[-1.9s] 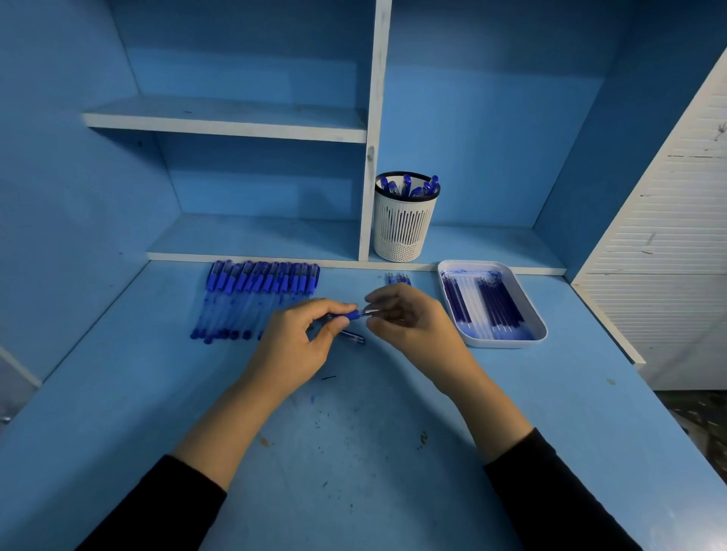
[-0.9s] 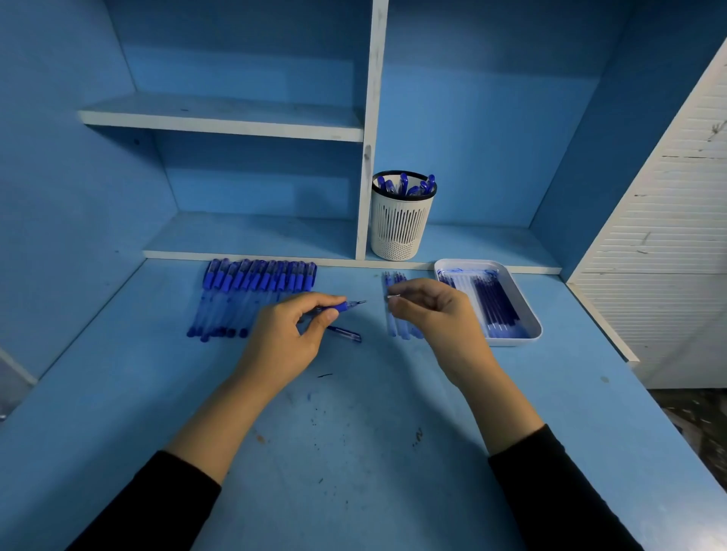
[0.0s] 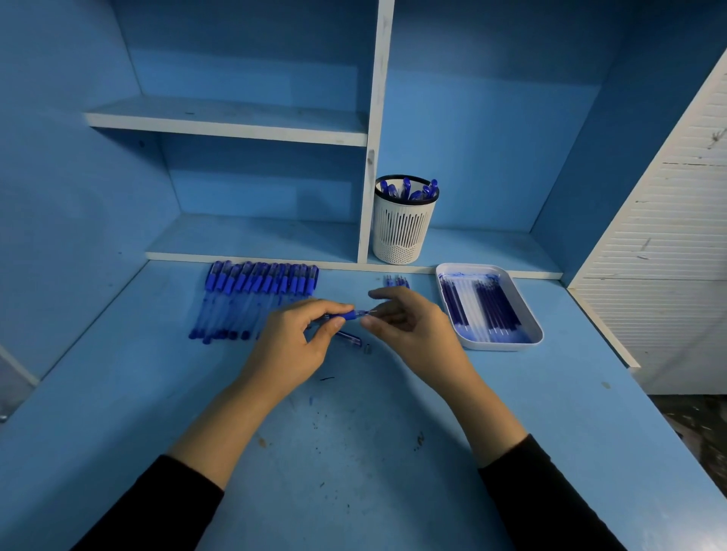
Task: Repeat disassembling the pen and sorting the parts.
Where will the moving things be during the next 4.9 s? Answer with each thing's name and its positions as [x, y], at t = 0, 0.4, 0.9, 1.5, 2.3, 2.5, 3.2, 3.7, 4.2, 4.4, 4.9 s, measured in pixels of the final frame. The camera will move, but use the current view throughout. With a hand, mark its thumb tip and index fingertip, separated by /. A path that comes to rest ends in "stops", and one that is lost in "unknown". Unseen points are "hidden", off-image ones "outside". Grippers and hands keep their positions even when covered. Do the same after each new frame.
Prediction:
clear pen barrel with blue grip: [326, 319] [322, 319] [325, 317] [325, 308] [331, 316] stops
pale empty pen refill: [365, 312] [383, 295] [404, 273] [390, 303] [382, 310] stops
full blue ink refill: hidden hidden hidden hidden [461, 305] [460, 303] [468, 298] [411, 271] [410, 274] [418, 265] [390, 278]
left hand: [339, 320]/[349, 305] [338, 314]/[346, 301] [339, 312]/[348, 301] [334, 307]/[343, 289] [342, 316]/[352, 300] [342, 320]/[353, 302] [346, 323]/[358, 304] [350, 313]/[361, 293] stops
right hand: [364, 320]/[369, 301] [419, 284]/[421, 271] [430, 263]/[433, 257] [386, 287]/[381, 279] [478, 302]/[462, 305] [472, 314]/[456, 303] [480, 310]/[460, 299] [419, 287]/[408, 270] [408, 279]/[413, 270] [407, 278]/[411, 269] [391, 288]/[388, 275]

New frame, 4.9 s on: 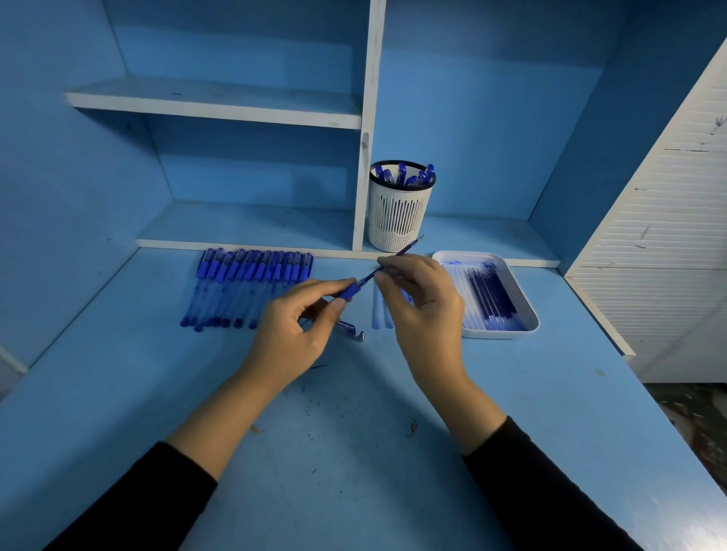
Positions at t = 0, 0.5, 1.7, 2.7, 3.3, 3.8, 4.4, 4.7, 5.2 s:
clear pen barrel with blue grip: [329, 301] [326, 303] [318, 305] [326, 312] [324, 311] [328, 314] [302, 298] [304, 300] [314, 308]
clear pen cap with blue clip: [346, 326] [346, 326] [346, 326] [346, 326] [346, 326] [346, 326] [337, 328] [365, 310] [367, 302]
silver pen tip cone: [360, 335] [360, 335] [384, 284] [365, 303] [368, 301] [369, 305] [345, 285] [345, 288] [353, 303]
full blue ink refill: [384, 265] [361, 283] [360, 290] hidden hidden hidden hidden hidden hidden
left hand: [341, 301]/[354, 278] [338, 304]/[351, 283] [332, 303]/[347, 287] [339, 310]/[354, 296] [337, 311]/[353, 296] [342, 312]/[354, 298] [315, 298]/[329, 282] [316, 301]/[329, 285] [327, 312]/[341, 300]
right hand: [385, 275]/[382, 262] [388, 277]/[379, 266] [388, 289]/[385, 280] [367, 304]/[369, 300] [370, 305]/[368, 296] [372, 306]/[369, 305] [350, 332]/[335, 323] [383, 308]/[366, 305] [383, 300]/[369, 293]

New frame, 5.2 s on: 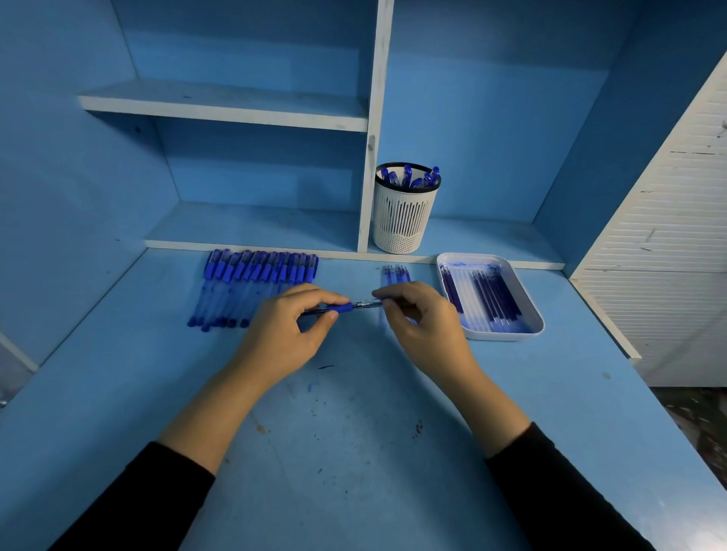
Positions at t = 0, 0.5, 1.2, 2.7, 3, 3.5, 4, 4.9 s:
clear pen barrel with blue grip: [320, 309] [325, 312] [346, 296] hidden hidden hidden hidden hidden
clear pen cap with blue clip: [373, 303] [364, 310] [384, 289] hidden hidden hidden hidden hidden
clear pen barrel with blue grip: [309, 282] [309, 282] [309, 282] [309, 282] [301, 287] [327, 293] [331, 285] [341, 312]
clear pen cap with blue clip: [312, 264] [312, 264] [312, 264] [312, 264] [310, 263] [324, 266] [320, 242] [371, 287]
left hand: [333, 313]/[347, 300] [331, 311]/[349, 302] [356, 298]/[367, 283] [284, 280]/[285, 261] [272, 284]/[273, 262] [270, 286]/[272, 261] [307, 276]/[318, 251] [356, 307]/[366, 294]
right hand: [389, 301]/[375, 294] [378, 310]/[369, 302] [389, 289]/[386, 275] [342, 270]/[347, 259] [304, 291]/[309, 275] [330, 303]/[323, 291] [341, 296]/[338, 278] [384, 278]/[383, 276]

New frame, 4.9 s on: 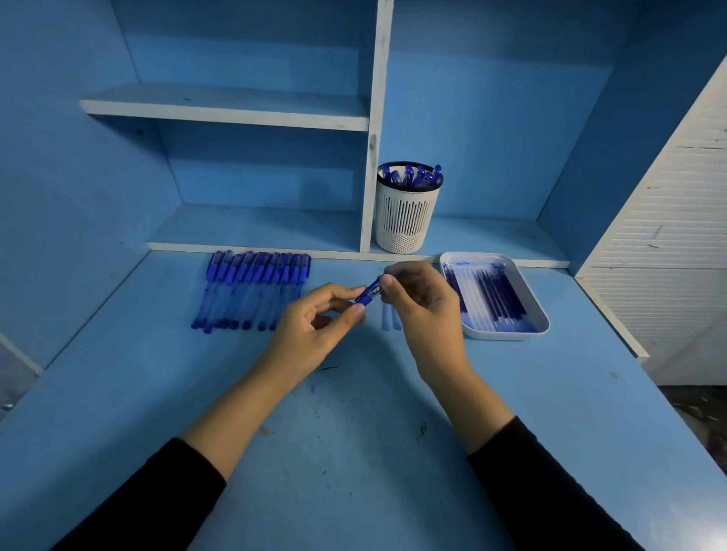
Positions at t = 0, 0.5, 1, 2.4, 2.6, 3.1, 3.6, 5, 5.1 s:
clear pen barrel with blue grip: [343, 314] [345, 313] [341, 306] [328, 310] [327, 310] [326, 309] stops
clear pen cap with blue clip: [374, 287] [378, 288] [398, 260] [347, 324] stops
silver pen tip cone: hidden hidden [372, 280] [368, 300] [366, 300] [365, 299] [378, 295] [354, 342] [354, 342]
left hand: [359, 308]/[368, 294] [352, 306]/[360, 283] [357, 299]/[363, 278] [342, 309]/[355, 294] [342, 309]/[354, 293] [341, 308]/[352, 293] [339, 306]/[349, 290] [344, 306]/[353, 289] [338, 303]/[347, 286]
right hand: [386, 278]/[386, 276] [388, 282]/[386, 280] [413, 258]/[412, 254] [368, 304]/[369, 293] [371, 296]/[370, 301] [367, 295]/[367, 295] [378, 298]/[376, 290] [374, 294]/[374, 291] [398, 278]/[396, 270]

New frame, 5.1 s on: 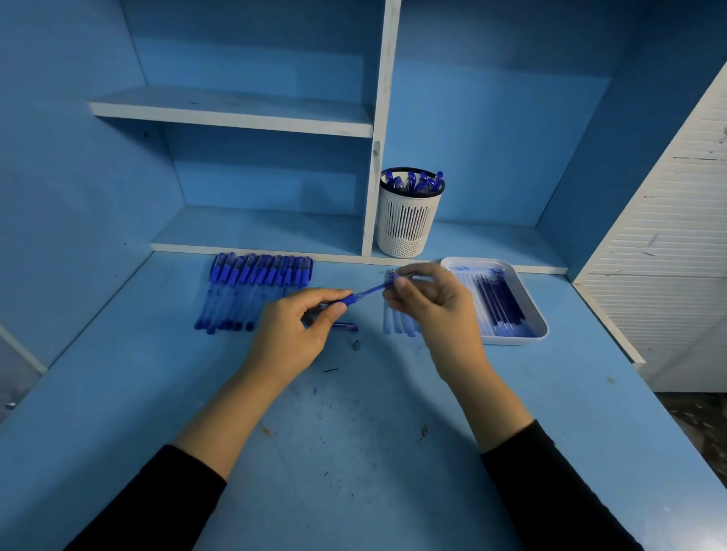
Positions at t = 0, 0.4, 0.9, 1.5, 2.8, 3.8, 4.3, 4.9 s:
clear pen barrel with blue grip: [325, 308] [328, 311] [325, 301] [335, 300] [339, 307] stops
pale empty pen refill: [371, 290] [401, 275] [408, 262] [387, 296] stops
full blue ink refill: hidden hidden hidden hidden [469, 297] [425, 273] [424, 261] [385, 286]
left hand: [340, 306]/[349, 289] [344, 307]/[352, 292] [340, 298]/[346, 281] [345, 298]/[353, 282] [349, 309]/[357, 291] stops
right hand: [400, 282]/[398, 274] [421, 272]/[418, 260] [415, 262]/[411, 247] [384, 283]/[385, 279] [475, 308]/[462, 304] [415, 276]/[423, 271] [400, 285]/[399, 276] [407, 283]/[405, 274]

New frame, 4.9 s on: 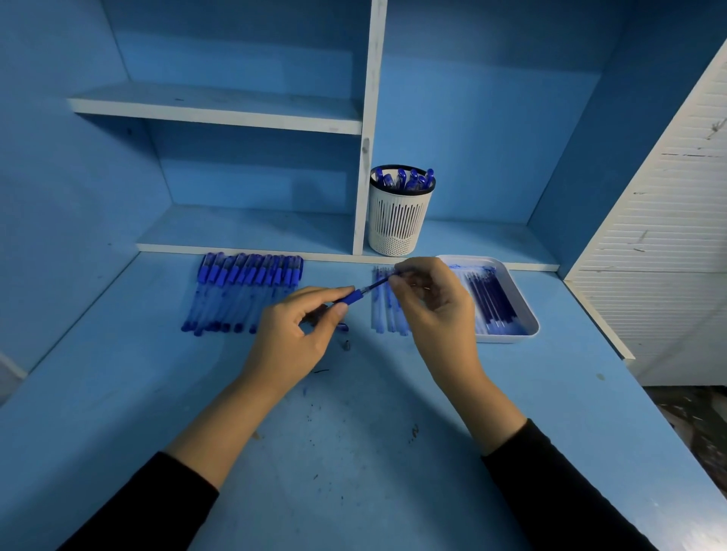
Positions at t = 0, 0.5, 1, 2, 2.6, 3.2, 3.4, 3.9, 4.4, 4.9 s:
clear pen barrel with blue grip: [331, 307] [328, 310] [313, 300] [325, 312] [326, 312] [325, 312] [325, 312] [324, 311] [289, 293] [303, 304]
clear pen cap with blue clip: [342, 327] [342, 327] [342, 327] [342, 327] [342, 327] [342, 327] [342, 327] [342, 327] [329, 324] [372, 307]
silver pen tip cone: [345, 344] [345, 344] [345, 341] [369, 304] [368, 305] [367, 302] [367, 305] [363, 304] [329, 279] [344, 296]
full blue ink refill: [375, 285] [366, 297] [355, 284] hidden hidden hidden hidden hidden hidden hidden
left hand: [341, 307]/[350, 287] [339, 310]/[351, 291] [325, 300]/[335, 282] [337, 314]/[349, 298] [336, 314]/[349, 298] [336, 312]/[349, 297] [336, 314]/[349, 298] [335, 310]/[346, 295] [300, 292]/[311, 276] [314, 306]/[328, 292]
right hand: [397, 282]/[395, 273] [376, 299]/[372, 288] [353, 344]/[341, 337] [371, 311]/[368, 294] [370, 310]/[367, 301] [364, 310]/[366, 302] [365, 311]/[366, 301] [364, 308]/[368, 299] [340, 328]/[333, 317] [386, 301]/[376, 297]

